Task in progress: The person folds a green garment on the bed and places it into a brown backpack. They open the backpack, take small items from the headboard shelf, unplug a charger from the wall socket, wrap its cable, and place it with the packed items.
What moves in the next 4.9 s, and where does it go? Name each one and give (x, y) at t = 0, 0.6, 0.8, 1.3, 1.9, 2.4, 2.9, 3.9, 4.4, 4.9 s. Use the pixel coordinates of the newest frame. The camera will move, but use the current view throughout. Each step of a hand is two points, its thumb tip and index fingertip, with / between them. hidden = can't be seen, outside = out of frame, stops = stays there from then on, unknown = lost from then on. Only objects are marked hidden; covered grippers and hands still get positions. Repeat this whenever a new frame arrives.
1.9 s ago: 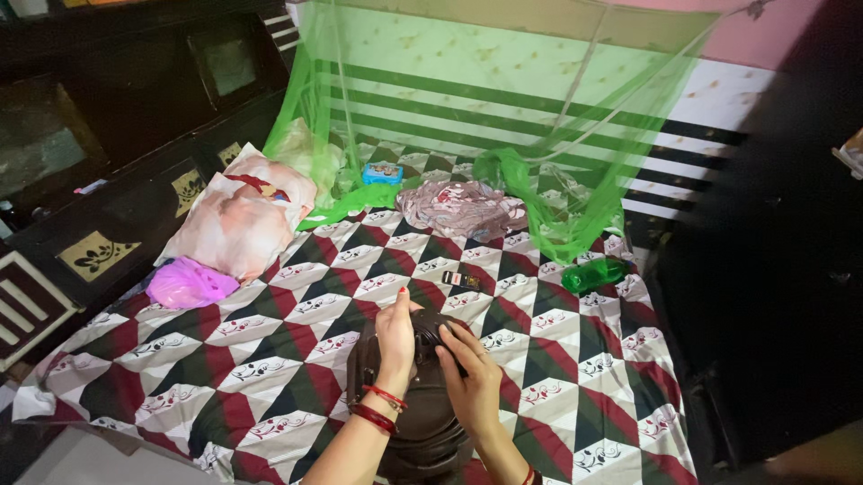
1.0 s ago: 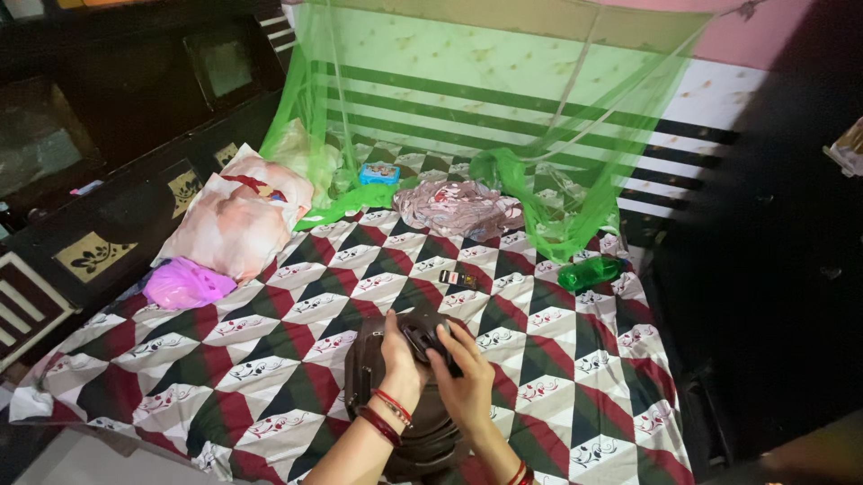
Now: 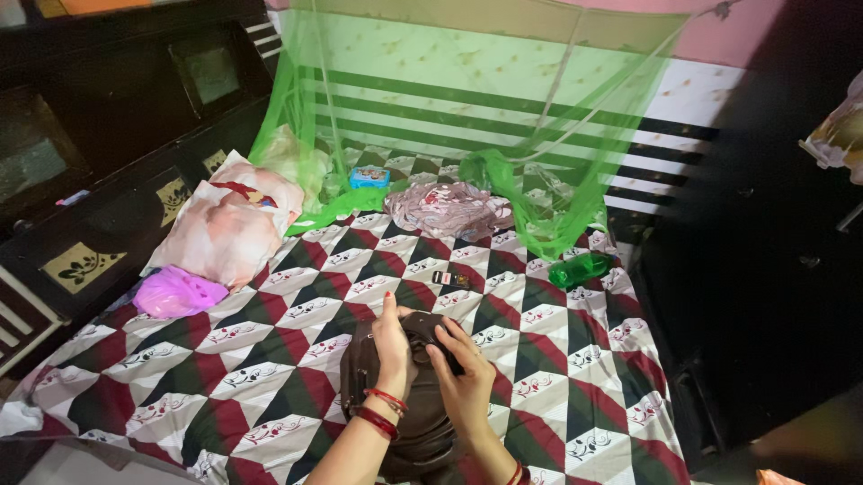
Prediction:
coiled dark belt: (425, 337) (437, 337) (442, 344) (436, 340) (439, 348) (477, 375) (473, 397) (429, 382) hidden hidden
brown backpack: (410, 404) (410, 404) (410, 404) (410, 404) (410, 404) (410, 404) (417, 384) (411, 385) (412, 386) (412, 378)
left hand: (386, 297)/(414, 315) (411, 307)/(434, 318) (443, 310)/(441, 323) (422, 302)/(428, 316) (423, 315)/(436, 320) (397, 371)/(394, 371) (415, 391)/(417, 375) (410, 374)/(420, 365) (404, 378)/(413, 367) (381, 389)/(372, 389)
right hand: (431, 349)/(439, 329) (441, 349)/(454, 325) (440, 350)/(451, 325) (431, 354)/(452, 320) (434, 360)/(457, 329) (480, 375)/(496, 360) (476, 396)/(490, 385) (425, 377)/(440, 373) (425, 385)/(434, 377) (402, 388)/(402, 380)

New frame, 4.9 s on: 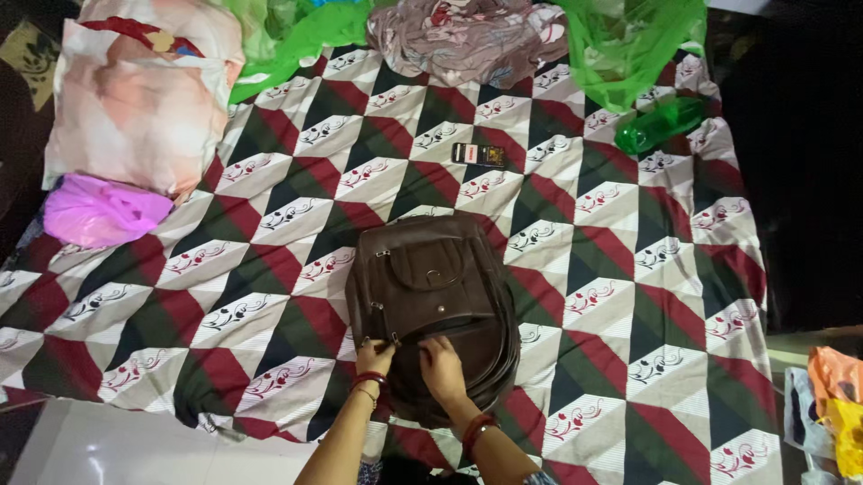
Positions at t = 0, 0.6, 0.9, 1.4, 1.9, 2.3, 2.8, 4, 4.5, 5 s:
brown backpack: (431, 313) (427, 316) (428, 318) (427, 322) (427, 322) (439, 328) (407, 333) (407, 333) (407, 333) hidden
left hand: (395, 339)/(383, 337) (397, 346)/(392, 340) (396, 349)/(390, 333) (397, 346)/(393, 342) (393, 341)/(386, 344) (390, 350)/(375, 342) (282, 423)/(273, 414) outside outside outside
right hand: (424, 352)/(422, 341) (391, 345)/(395, 334) (396, 346)/(398, 339) (388, 344)/(397, 341) (459, 319)/(465, 316) (501, 325)/(517, 317) (427, 331)/(434, 319) (106, 473)/(114, 451) (26, 444)/(33, 428) outside

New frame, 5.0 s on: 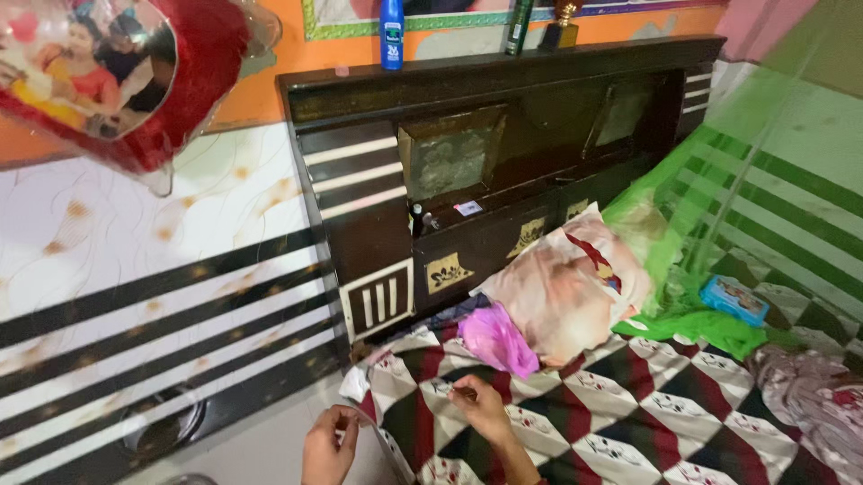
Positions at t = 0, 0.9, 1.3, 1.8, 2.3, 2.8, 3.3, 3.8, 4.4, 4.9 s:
dark wristwatch: (431, 221) (431, 221) (431, 221) (442, 230) (440, 231) (458, 206) (479, 233) hidden hidden hidden
dark wooden headboard compartment door: (487, 255) (487, 255) (487, 255) (487, 255) (487, 255) (487, 255) (487, 255) (500, 255) (535, 260) (523, 292)
left hand: (354, 423)/(354, 419) (398, 241)/(396, 240) (410, 193)/(408, 193) (411, 201)/(410, 198) (412, 203)/(411, 198) (411, 203)/(410, 200) (415, 203)/(413, 202) (442, 239)/(443, 238) (480, 272)/(479, 267) (498, 281)/(495, 281)
right hand: (454, 396)/(458, 389) (441, 272)/(446, 268) (459, 231)/(460, 229) (448, 235)/(445, 234) (448, 237)/(447, 235) (459, 207)/(458, 208) (485, 215)/(482, 222) (464, 239)/(490, 256) (503, 265)/(516, 279) (526, 296)/(532, 318)

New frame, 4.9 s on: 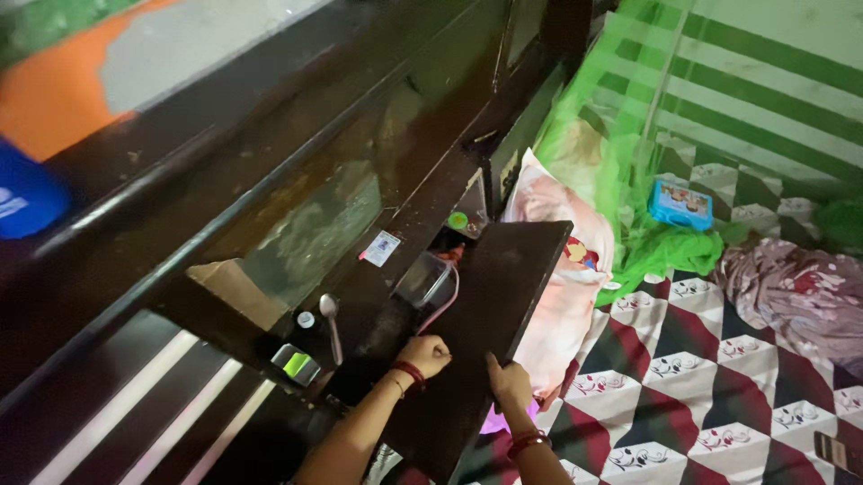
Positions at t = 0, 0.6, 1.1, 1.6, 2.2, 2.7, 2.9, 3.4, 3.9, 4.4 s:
pink and white flexible USB lamp: (444, 302) (456, 303) (450, 282) (501, 299) (432, 241) (390, 284) (436, 331) (543, 469) outside outside
dark wooden headboard compartment door: (479, 337) (498, 338) (486, 335) (484, 338) (463, 291) (435, 278) (416, 289) (416, 289) (416, 289) hidden
left hand: (449, 356)/(444, 354) (443, 330)/(434, 310) (449, 311)/(442, 296) (440, 315)/(444, 295) (420, 300)/(426, 290) (380, 349)/(383, 338) (398, 373)/(404, 367) outside/(495, 447) outside outside
right hand: (489, 354)/(502, 372) (502, 371)/(517, 386) (500, 371)/(512, 384) (499, 367)/(509, 387) (424, 321)/(443, 331) (425, 278)/(444, 274) (481, 283)/(500, 263) (529, 423)/(509, 434) outside outside

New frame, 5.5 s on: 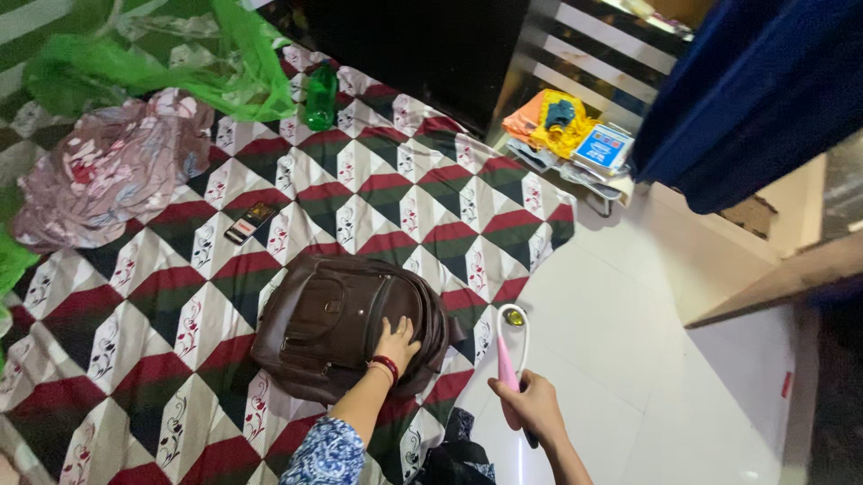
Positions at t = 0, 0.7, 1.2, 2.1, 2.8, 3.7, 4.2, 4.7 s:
brown backpack: (351, 327) (361, 301) (353, 307) (347, 310) (348, 310) (354, 308) hidden hidden
pink and white flexible USB lamp: (508, 361) (386, 318) (376, 314) hidden hidden hidden hidden hidden
dark wristwatch: (530, 436) (449, 348) (413, 307) hidden hidden hidden hidden hidden
left hand: (405, 352)/(410, 345) (338, 312)/(343, 308) (329, 318)/(334, 313) (355, 335)/(345, 313) (306, 304)/(294, 296) (433, 314)/(427, 298) (588, 324)/(590, 310) (759, 403)/(760, 395)
right hand: (491, 382)/(510, 394) (386, 332)/(416, 327) (398, 283)/(400, 294) (406, 282)/(404, 287) (356, 264)/(341, 279) (502, 296)/(491, 298) (665, 345)/(652, 342) (839, 444)/(826, 436)

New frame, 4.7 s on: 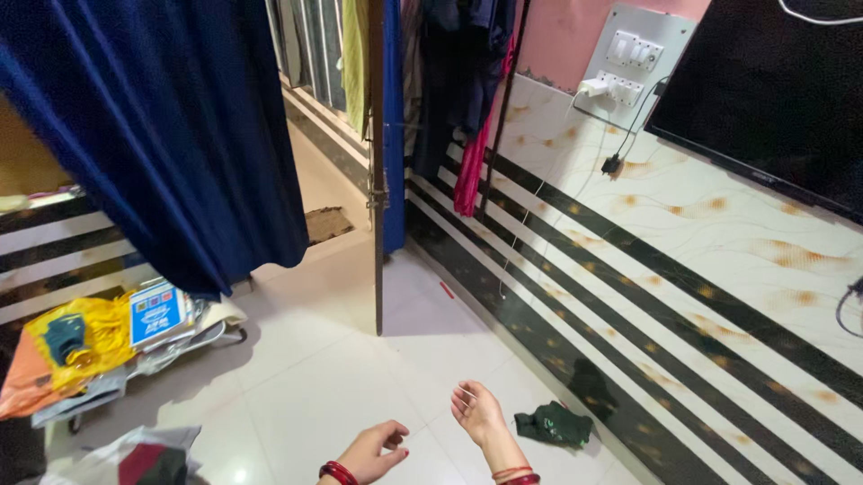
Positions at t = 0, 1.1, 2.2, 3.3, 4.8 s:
white charger with cable: (592, 88) (592, 88) (583, 102) (537, 161) (510, 159)
left hand: (404, 450)/(403, 434) (441, 249)/(443, 242) (544, 107)/(565, 89) (527, 126)/(532, 129) (504, 124)/(508, 121)
right hand: (469, 380)/(461, 384) (536, 189)/(540, 191) (582, 90)/(588, 70) (539, 132)/(548, 115) (507, 162)/(504, 163)

